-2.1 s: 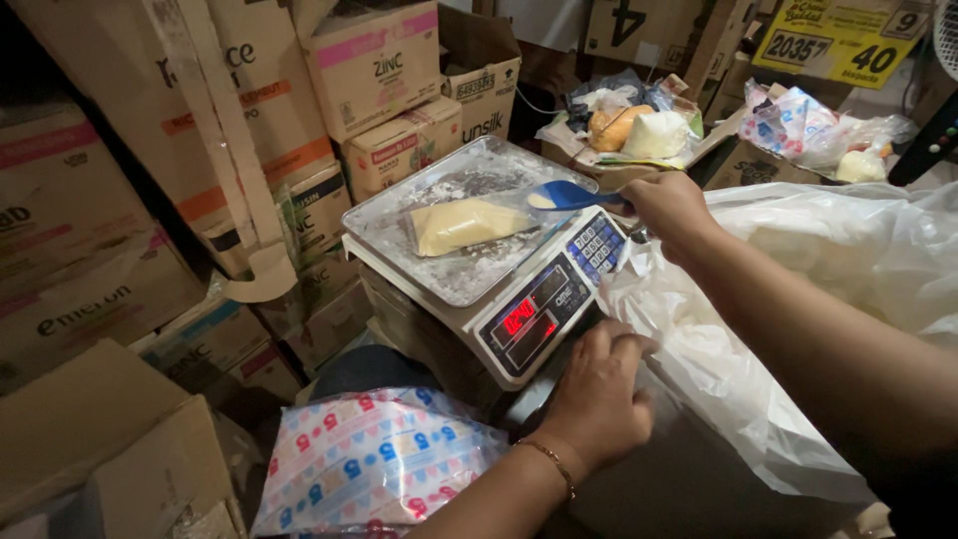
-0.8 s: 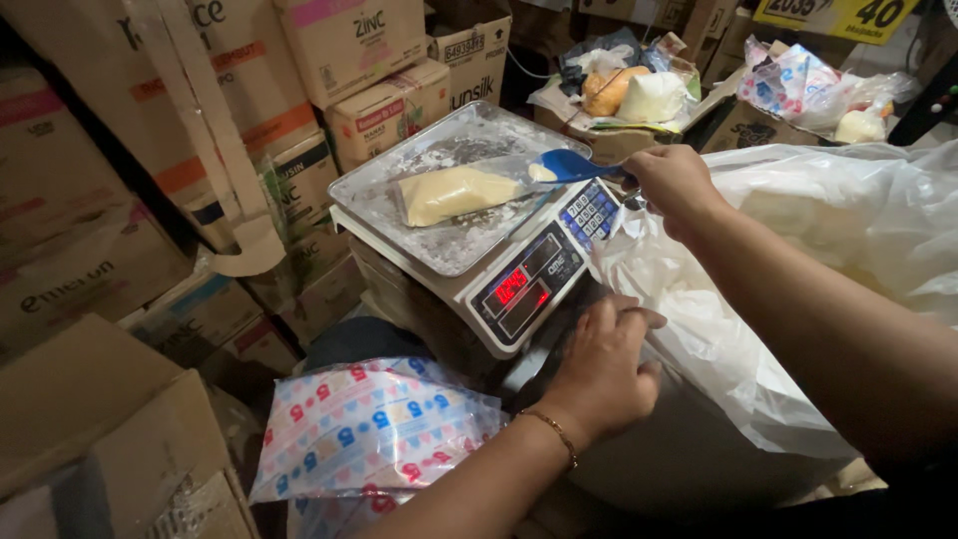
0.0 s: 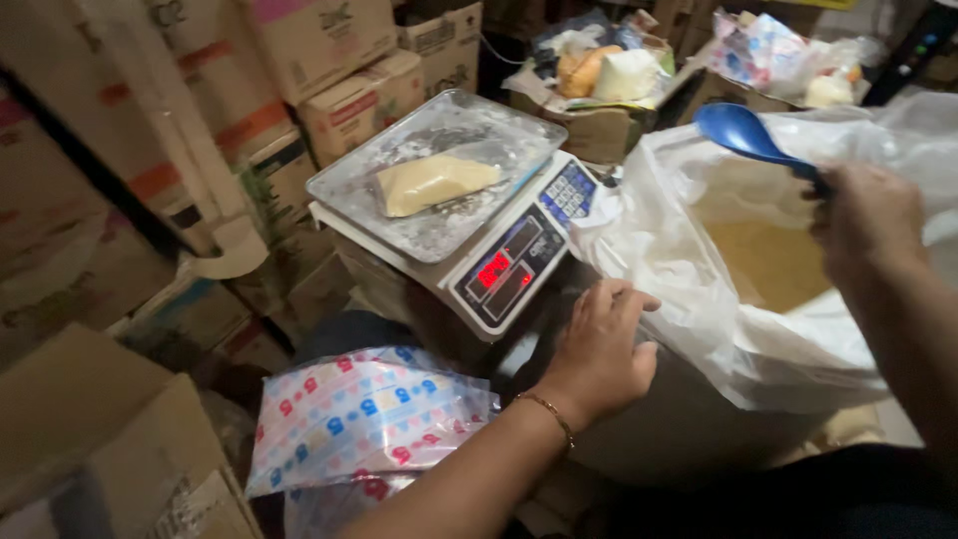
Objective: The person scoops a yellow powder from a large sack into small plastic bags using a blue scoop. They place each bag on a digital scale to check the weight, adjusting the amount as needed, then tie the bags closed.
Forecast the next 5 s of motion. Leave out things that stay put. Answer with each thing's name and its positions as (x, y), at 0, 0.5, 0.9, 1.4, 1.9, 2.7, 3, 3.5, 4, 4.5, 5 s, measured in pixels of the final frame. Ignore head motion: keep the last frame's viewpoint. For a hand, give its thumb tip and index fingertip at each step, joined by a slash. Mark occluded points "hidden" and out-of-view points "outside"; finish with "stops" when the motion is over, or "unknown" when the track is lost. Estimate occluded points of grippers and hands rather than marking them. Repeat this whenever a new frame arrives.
blue plastic scoop: (753, 141) (788, 241) (772, 241) (754, 242) (772, 167) (798, 169) (768, 236) (845, 251) stops
small clear bag of yellow powder: (434, 183) (434, 183) (434, 183) (434, 183) (434, 183) (434, 183) (423, 191) (424, 162) (403, 164) (658, 203) (684, 333)
left hand: (649, 352)/(651, 305) (682, 367)/(688, 320) (680, 371)/(685, 325) (677, 371)/(684, 323) (672, 367)/(674, 320) (531, 221)/(530, 182) (545, 192)/(553, 178) (531, 165)/(533, 163) (473, 103)/(456, 98) (731, 87)/(720, 77) (757, 291)/(737, 268)
right hand: (826, 170)/(816, 182) (830, 255)/(827, 255) (729, 285)/(727, 280) (797, 267)/(779, 268) (832, 202)/(810, 202) (878, 211)/(861, 222) (803, 257)/(821, 240) (801, 255)/(811, 208) (758, 294)/(763, 262) (812, 133)/(813, 54) (801, 332)/(781, 332)

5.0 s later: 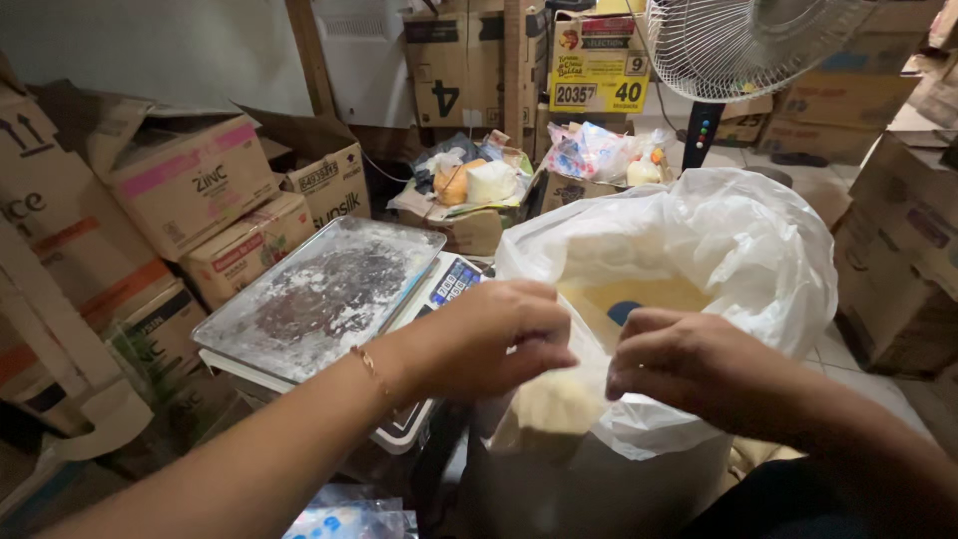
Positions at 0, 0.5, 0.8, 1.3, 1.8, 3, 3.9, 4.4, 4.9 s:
small clear bag of yellow powder: (551, 409) (572, 445) (582, 462) (602, 452) (620, 443) hidden (635, 331) (609, 347) (619, 375)
left hand: (567, 364)/(554, 348) (581, 408)/(559, 398) (609, 411)/(613, 407) (598, 469)/(600, 431) (600, 437)/(602, 455) (639, 275)/(654, 288) (642, 218)/(649, 221) (653, 300)/(658, 293) (644, 329)/(650, 355)
right hand: (626, 387)/(616, 390) (630, 424)/(610, 362) (581, 433)/(572, 413) (546, 455)/(547, 451) (613, 391)/(612, 403) (618, 312)/(619, 304) (629, 265)/(630, 257) (617, 276)/(617, 282) (661, 321)/(672, 286)

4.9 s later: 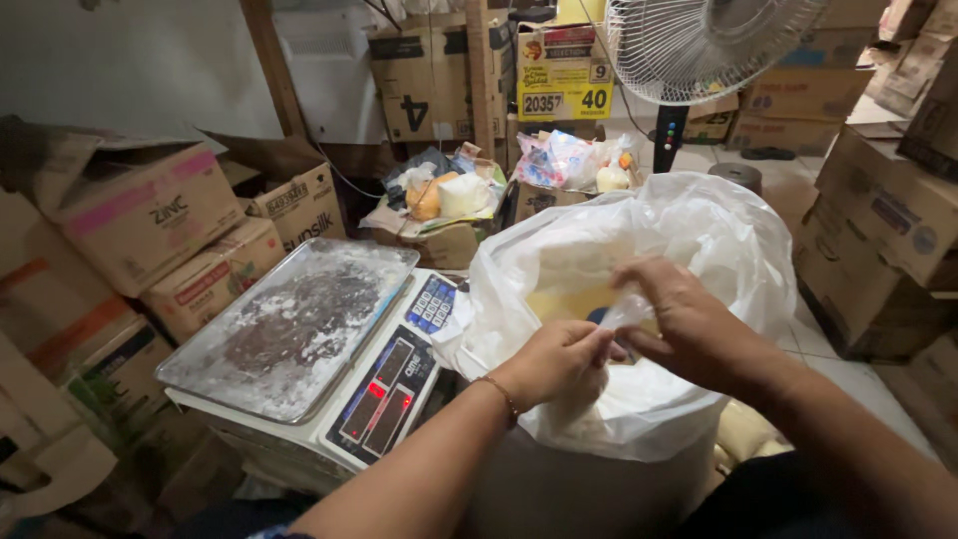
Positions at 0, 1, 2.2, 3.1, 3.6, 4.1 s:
small clear bag of yellow powder: (587, 382) (829, 138) (600, 373) (605, 368) (610, 360) (602, 366)
left hand: (608, 334)/(616, 360) (694, 132)/(693, 143) (586, 311)/(591, 315) (599, 326)/(589, 326) (605, 326)/(607, 333) (594, 315)/(602, 329)
right hand: (622, 327)/(630, 290) (687, 205)/(660, 219) (601, 305)/(599, 304) (608, 327)/(605, 316) (610, 327)/(602, 325) (608, 328)/(616, 324)

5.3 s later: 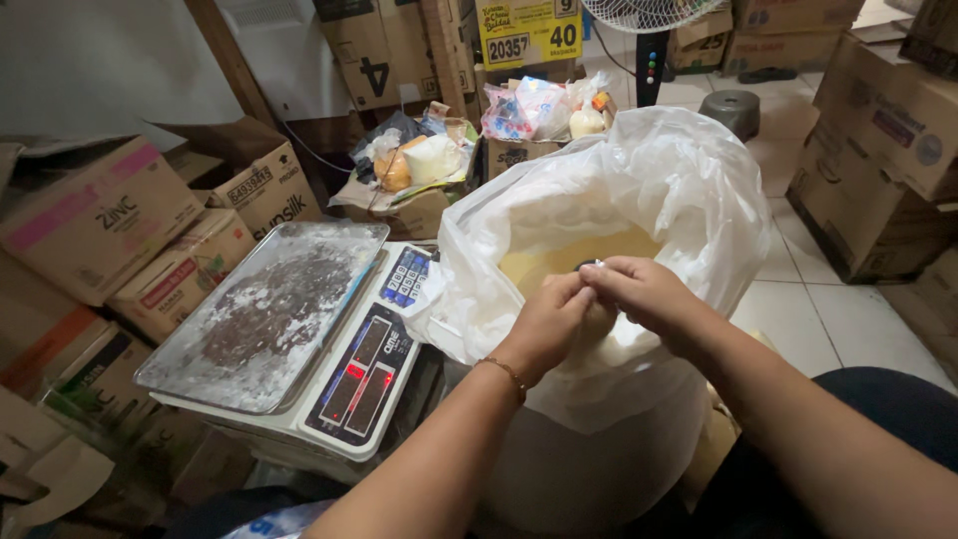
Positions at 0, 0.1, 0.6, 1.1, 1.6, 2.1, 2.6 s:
small clear bag of yellow powder: (597, 319) (606, 320) (626, 309) (623, 301) (623, 307) (570, 256) (694, 193)
left hand: (592, 290)/(604, 298) (597, 296)/(604, 303) (621, 288)/(624, 296) (620, 281)/(622, 295) (665, 338)/(607, 294) (571, 251)/(559, 266) (599, 281)/(555, 225)
right hand: (595, 275)/(598, 294) (597, 275)/(601, 295) (625, 252)/(628, 272) (620, 251)/(625, 272) (648, 234)/(655, 252) (590, 247)/(569, 242) (722, 190)/(687, 186)

